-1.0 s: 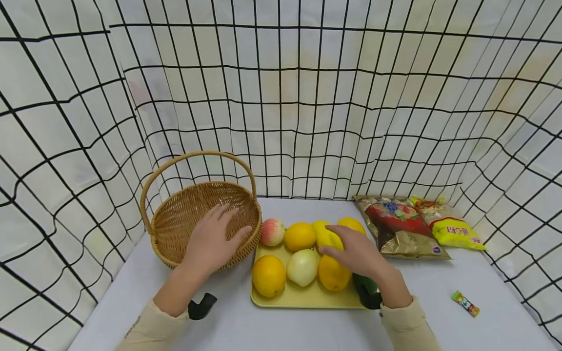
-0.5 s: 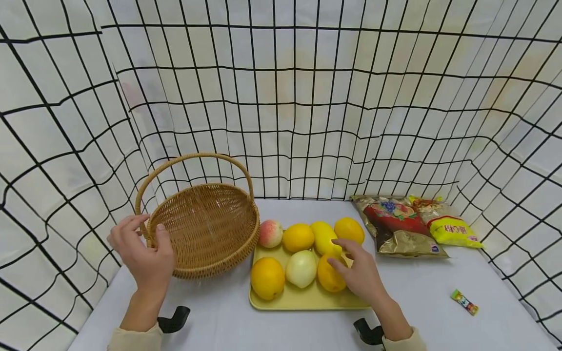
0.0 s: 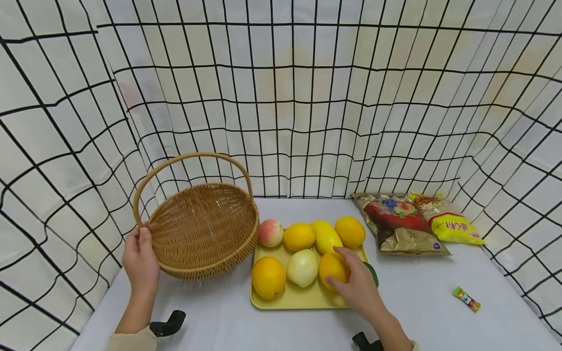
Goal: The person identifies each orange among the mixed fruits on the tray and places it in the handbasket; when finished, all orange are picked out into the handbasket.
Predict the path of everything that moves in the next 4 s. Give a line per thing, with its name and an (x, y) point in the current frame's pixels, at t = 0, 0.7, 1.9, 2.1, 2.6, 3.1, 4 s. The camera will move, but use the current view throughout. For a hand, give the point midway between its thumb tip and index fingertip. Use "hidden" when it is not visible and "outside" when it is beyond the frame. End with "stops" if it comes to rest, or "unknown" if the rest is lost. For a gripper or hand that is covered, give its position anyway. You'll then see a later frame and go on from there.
orange: (333, 270) (330, 270) (320, 246) (308, 239) (279, 232) (268, 231) (221, 240)
right hand: (319, 262) (317, 266) (310, 240) (298, 235) (271, 228) (260, 225) (215, 235)

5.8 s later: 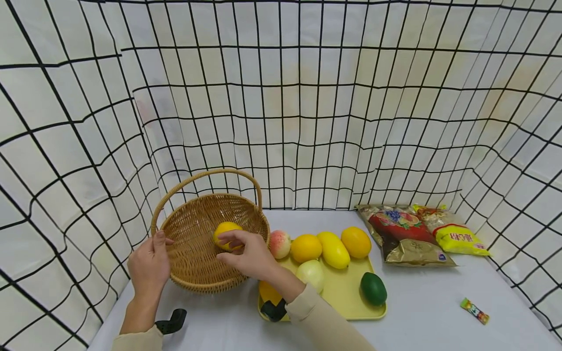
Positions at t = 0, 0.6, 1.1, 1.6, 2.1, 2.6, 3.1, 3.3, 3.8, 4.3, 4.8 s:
orange: (356, 243) (356, 243) (356, 243) (356, 243) (356, 243) (353, 239) (353, 239) (353, 238) (356, 236) (352, 224) (325, 224)
right hand: (208, 247) (246, 241) (290, 229) (326, 217) (339, 219) (344, 228) (344, 233) (345, 234) (347, 231) (342, 219) (316, 221)

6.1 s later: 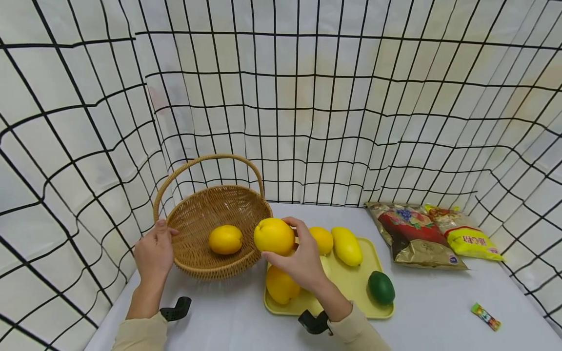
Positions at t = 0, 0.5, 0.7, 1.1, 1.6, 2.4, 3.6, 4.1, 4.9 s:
orange: (274, 237) (254, 229) (246, 230) (231, 237) (226, 252) (224, 260) (218, 256) stops
right hand: (262, 236) (243, 226) (234, 228) (219, 233) (215, 247) (215, 256) (242, 241) (269, 246) (265, 265)

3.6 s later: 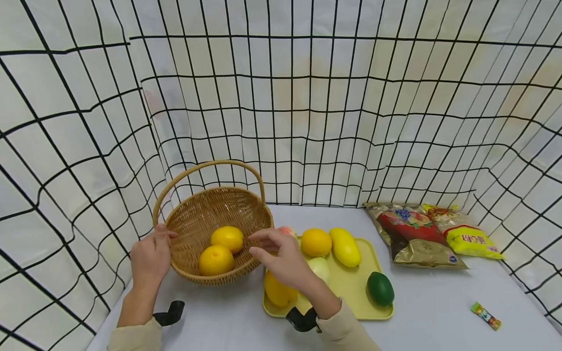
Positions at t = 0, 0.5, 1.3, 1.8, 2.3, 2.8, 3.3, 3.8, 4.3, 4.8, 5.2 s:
orange: (280, 289) (280, 289) (280, 289) (280, 284) (281, 285) (281, 281) (279, 272) (286, 252) (284, 241) (263, 230) (256, 227)
right hand: (239, 244) (267, 248) (264, 268) (264, 277) (268, 283) (267, 277) (266, 268) (272, 249) (272, 233) (249, 224) (242, 220)

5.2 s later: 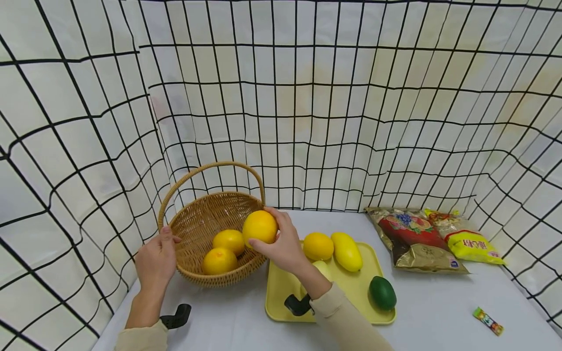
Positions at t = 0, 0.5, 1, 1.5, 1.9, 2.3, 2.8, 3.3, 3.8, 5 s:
orange: (260, 229) (249, 243) (249, 247) stops
right hand: (246, 223) (234, 237) (233, 240) (235, 245) (242, 243) (258, 240) (290, 224) (308, 225) (309, 229) (305, 239)

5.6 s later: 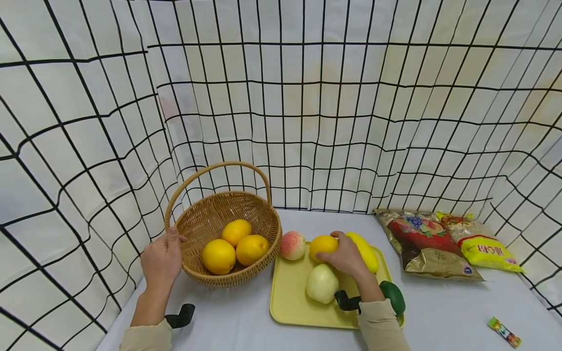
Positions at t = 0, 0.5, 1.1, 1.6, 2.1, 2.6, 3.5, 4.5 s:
orange: (323, 249) (324, 237) (304, 232) (284, 230) (259, 228) (242, 233) (235, 232) (235, 229)
left hand: (169, 233) (170, 234) (171, 233) (171, 233) (171, 233) (173, 233) (172, 232) (161, 218)
right hand: (313, 243) (314, 230) (294, 226) (274, 224) (248, 224) (233, 226) (235, 225) (296, 227)

